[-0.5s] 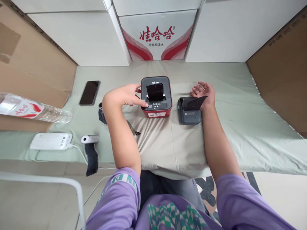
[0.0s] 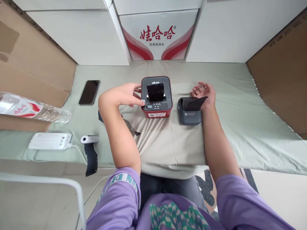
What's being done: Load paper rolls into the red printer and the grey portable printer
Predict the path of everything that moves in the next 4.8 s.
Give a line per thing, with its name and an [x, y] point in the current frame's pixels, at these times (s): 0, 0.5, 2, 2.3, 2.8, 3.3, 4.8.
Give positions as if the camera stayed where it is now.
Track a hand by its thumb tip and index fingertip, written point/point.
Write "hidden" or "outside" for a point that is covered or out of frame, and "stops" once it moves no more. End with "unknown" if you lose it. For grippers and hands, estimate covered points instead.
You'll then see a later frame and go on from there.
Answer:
left hand: [147, 106]/[151, 90] [153, 107]/[152, 84] [144, 99]/[139, 87] [149, 102]/[144, 95] [145, 102]/[142, 95] [141, 93]/[141, 88] [147, 71]/[152, 86]

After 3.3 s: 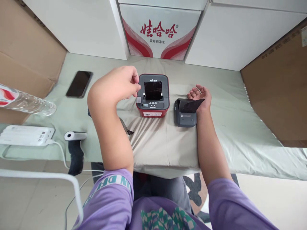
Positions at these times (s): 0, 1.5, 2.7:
left hand: [138, 89]/[138, 84] [146, 68]/[149, 84] [146, 73]/[144, 81]

